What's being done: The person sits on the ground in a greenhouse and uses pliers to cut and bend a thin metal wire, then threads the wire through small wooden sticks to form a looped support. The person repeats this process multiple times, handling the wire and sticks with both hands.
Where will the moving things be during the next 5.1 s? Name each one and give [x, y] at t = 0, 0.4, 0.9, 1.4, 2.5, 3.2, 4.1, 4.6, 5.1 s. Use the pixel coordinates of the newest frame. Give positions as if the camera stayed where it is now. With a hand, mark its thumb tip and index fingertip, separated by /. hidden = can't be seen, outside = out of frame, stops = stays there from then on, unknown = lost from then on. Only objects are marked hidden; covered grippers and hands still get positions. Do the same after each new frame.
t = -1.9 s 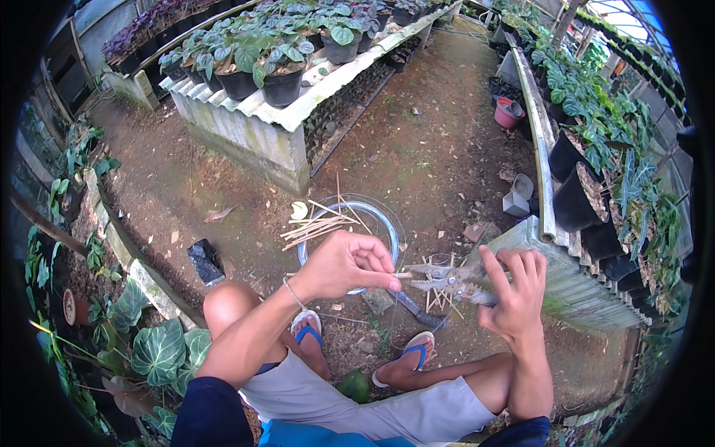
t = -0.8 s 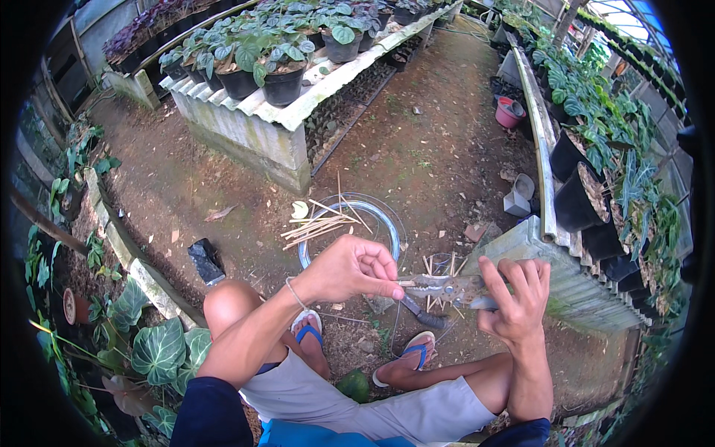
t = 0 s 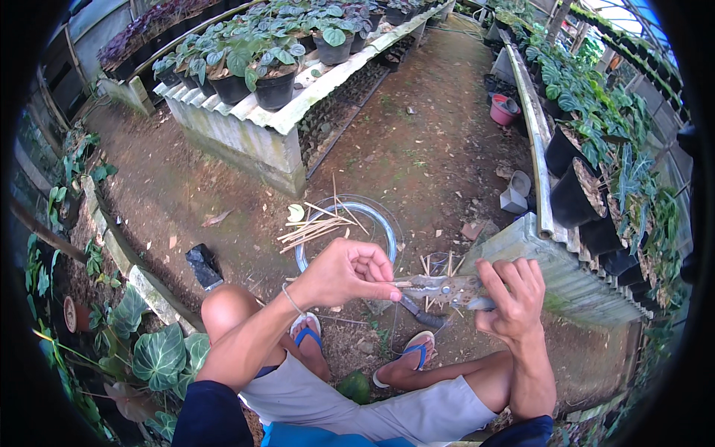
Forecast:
metal pliers with grey handles: [452, 291] [453, 290] [454, 292] [491, 266] [507, 207] [503, 209] [458, 239] [440, 269] [438, 286]
thin wooden stick: [355, 282] [357, 279] [359, 281] [382, 256] [351, 247] [371, 253] [383, 288] [391, 300] [398, 309]
curved piece of thin metal wire: [393, 324] [395, 323] [415, 323] [456, 232] [477, 229] [474, 294] [451, 345] [453, 350] [457, 356]
left hand: [395, 298]/[388, 281] [396, 293]/[384, 284] [394, 294]/[383, 288] [394, 265]/[395, 246] [372, 248]/[368, 238] [377, 253]/[381, 247] [397, 294]/[397, 292] [405, 307]/[407, 303] [401, 307]/[404, 308]
right hand: [479, 308]/[484, 263] [482, 309]/[484, 265] [486, 306]/[485, 262] [464, 296]/[474, 270] [490, 228]/[503, 219] [485, 232]/[493, 207] [441, 267]/[435, 252] [430, 287]/[419, 268] [428, 304]/[414, 282]

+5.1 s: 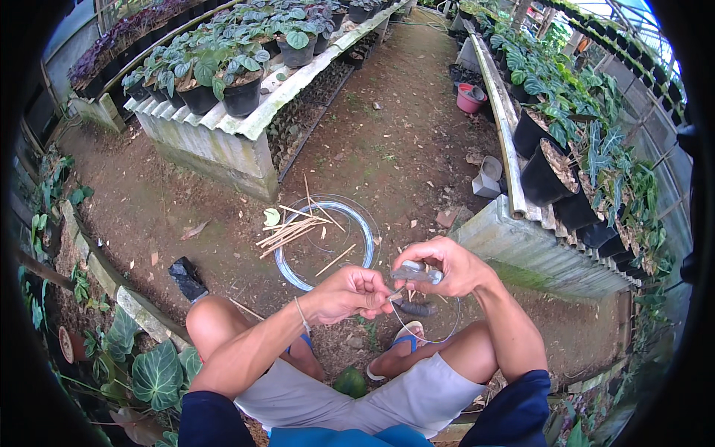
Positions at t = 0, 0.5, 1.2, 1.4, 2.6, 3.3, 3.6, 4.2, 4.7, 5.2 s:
metal pliers with grey handles: [416, 273] [413, 269] [432, 212] [481, 186] [397, 241] [397, 250] [396, 247] [395, 258] [402, 261] [414, 252]
thin wooden stick: [380, 298] [378, 295] [376, 286] [361, 275] [356, 254] [362, 261] [362, 261] [354, 261] [351, 265] [357, 259]
curved piece of thin metal wire: [444, 339] [438, 338] [401, 241] [436, 237] [406, 207] [424, 208] [416, 212] [456, 210] [460, 205] [451, 210]
left hand: [382, 296]/[385, 297] [386, 291]/[388, 294] [383, 288]/[384, 286] [369, 279]/[368, 276] [357, 254]/[356, 253] [364, 261]/[366, 249] [366, 259]/[365, 251] [366, 260]/[371, 242] [365, 270]/[372, 256] [362, 261]/[364, 245]
right hand: [408, 291]/[392, 271] [406, 288]/[390, 270] [417, 236]/[419, 209] [449, 207]/[456, 190] [385, 260]/[395, 235] [395, 265]/[401, 240] [395, 265]/[400, 241] [412, 276]/[406, 246] [420, 272]/[410, 239] [425, 268]/[414, 236]

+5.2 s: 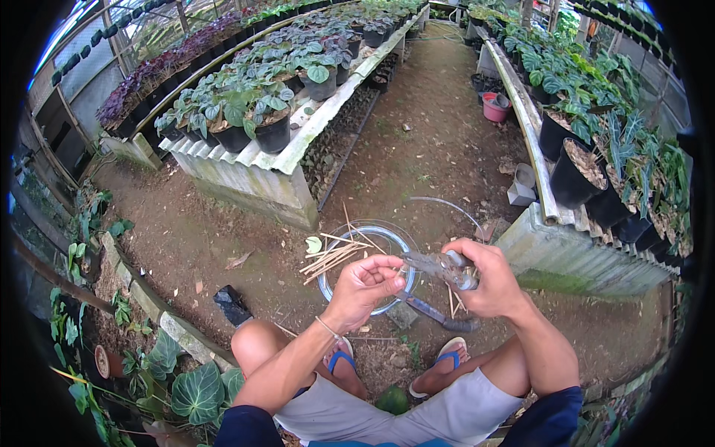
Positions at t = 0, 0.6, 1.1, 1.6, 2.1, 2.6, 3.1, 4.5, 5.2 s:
metal pliers with grey handles: [445, 269] [435, 274] [436, 273] [449, 292] [567, 231] [405, 275] [401, 278] [415, 274] [425, 251]
thin wooden stick: [392, 279] [389, 278] [389, 278] [368, 286] [365, 289] [369, 288] [370, 291] [366, 288] [381, 272]
curved piece of thin metal wire: [478, 226] [484, 221] [481, 225] [450, 264] [450, 196] [458, 188] [460, 199] [440, 226] [410, 229]
left hand: [397, 281]/[398, 266] [395, 275]/[398, 257] [392, 268]/[396, 258] [368, 250]/[374, 241] [360, 243]/[364, 235] [353, 248]/[358, 238] [354, 252]/[360, 242] [352, 245]/[361, 237] [380, 255]/[383, 246]
right hand: [456, 283]/[443, 254] [452, 286]/[439, 258] [455, 285]/[442, 254] [461, 267]/[477, 233] [520, 242]/[545, 201] [413, 302]/[428, 263] [404, 303]/[422, 279] [416, 295]/[424, 276] [408, 262]/[417, 253]

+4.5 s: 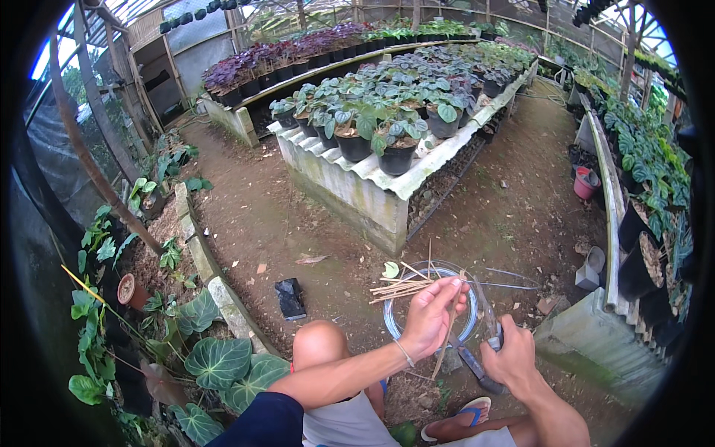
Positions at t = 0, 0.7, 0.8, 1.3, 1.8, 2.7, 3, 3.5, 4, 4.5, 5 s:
metal pliers with grey handles: [492, 324] [511, 306] [511, 298] [509, 287] [500, 291] [500, 291] [503, 290] [481, 307] [478, 308] [477, 313] [478, 315]
thin wooden stick: [449, 324] [464, 315] [467, 311] [469, 310] [467, 307] [467, 308] [462, 305] [437, 308] [441, 315] stops
curved piece of thin metal wire: [530, 287] [504, 283] [504, 282] [500, 266] [522, 267] [532, 265] [527, 265] [538, 240] [543, 265] [554, 258] [547, 252]
left hand: [452, 283]/[460, 278] [469, 299]/[473, 292] [471, 302]/[475, 295] [474, 301]/[479, 293] [475, 303]/[476, 293] [475, 299]/[477, 292] [467, 289]/[470, 283] [436, 266]/[442, 259] [441, 272]/[446, 271] stops
right hand: [485, 343]/[497, 328] [494, 312]/[503, 306] [493, 308]/[502, 302] [492, 297]/[504, 289] [495, 307]/[508, 288] [501, 302]/[513, 285] [497, 300]/[514, 283] [475, 332]/[495, 305] [478, 330]/[496, 305] [481, 332]/[491, 319] [483, 334]/[490, 326]

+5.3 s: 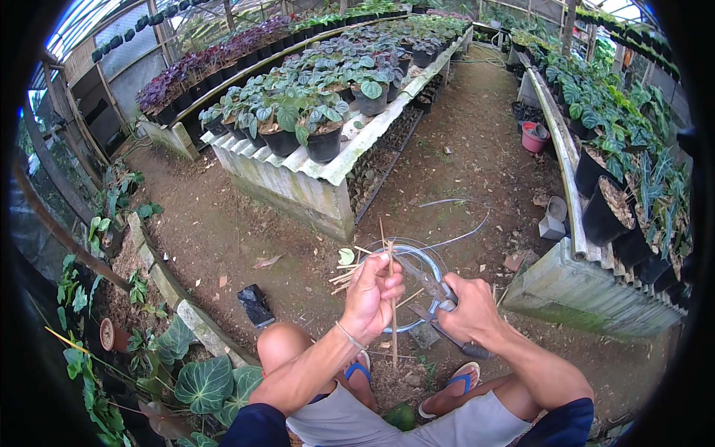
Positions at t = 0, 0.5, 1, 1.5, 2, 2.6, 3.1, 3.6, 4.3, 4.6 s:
metal pliers with grey handles: [435, 289] [434, 288] [434, 289] [480, 281] [485, 268] [484, 261] [491, 269] [475, 279] [443, 306] [464, 287]
thin wooden stick: [393, 304] [394, 302] [395, 299] [400, 277] [410, 286] [398, 277] [419, 289] [424, 290] [379, 287] [355, 282]
curved piece of thin metal wire: [487, 215] [493, 215] [498, 214] [473, 221] [478, 228] [416, 239] [439, 257] [455, 245] [457, 240] [413, 228]
left hand: [381, 253]/[386, 259] [382, 254]/[383, 256] [379, 257]/[386, 259] [399, 263]/[401, 262] [414, 281]/[418, 273] [412, 272]/[414, 263] [429, 288]/[434, 279] [439, 294]/[438, 277] [420, 286]/[421, 274] [410, 281]/[409, 274]
right hand: [445, 306]/[450, 298] [443, 307]/[448, 296] [441, 305]/[444, 290] [455, 284]/[467, 266] [462, 277]/[475, 262] [484, 280]/[492, 244] [467, 290]/[473, 275] [451, 289]/[461, 274] [458, 308]/[457, 277] [490, 306]/[489, 266]

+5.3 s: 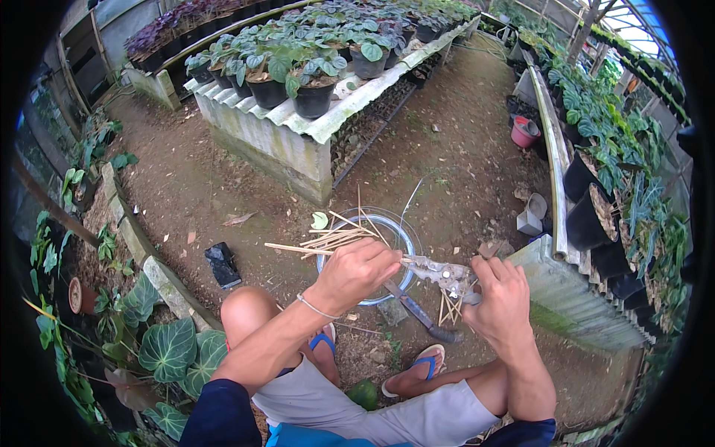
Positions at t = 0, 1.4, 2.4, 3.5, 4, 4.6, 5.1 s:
metal pliers with grey handles: [448, 276] [449, 273] [449, 276] [459, 270] [448, 273] [449, 278] [480, 253]
thin wooden stick: [335, 253] [346, 257] [360, 264] [344, 257] [336, 260] [338, 262] [381, 260]
curved piece of thin metal wire: [408, 201] [407, 197] [408, 182] [382, 152] [392, 154] [401, 159] [427, 248]
right hand: [477, 297]/[477, 263] [475, 291]/[476, 255] [473, 294]/[474, 262] [482, 288]/[485, 249] [481, 289]/[479, 256] [481, 293]/[478, 267] [469, 273]/[476, 248]

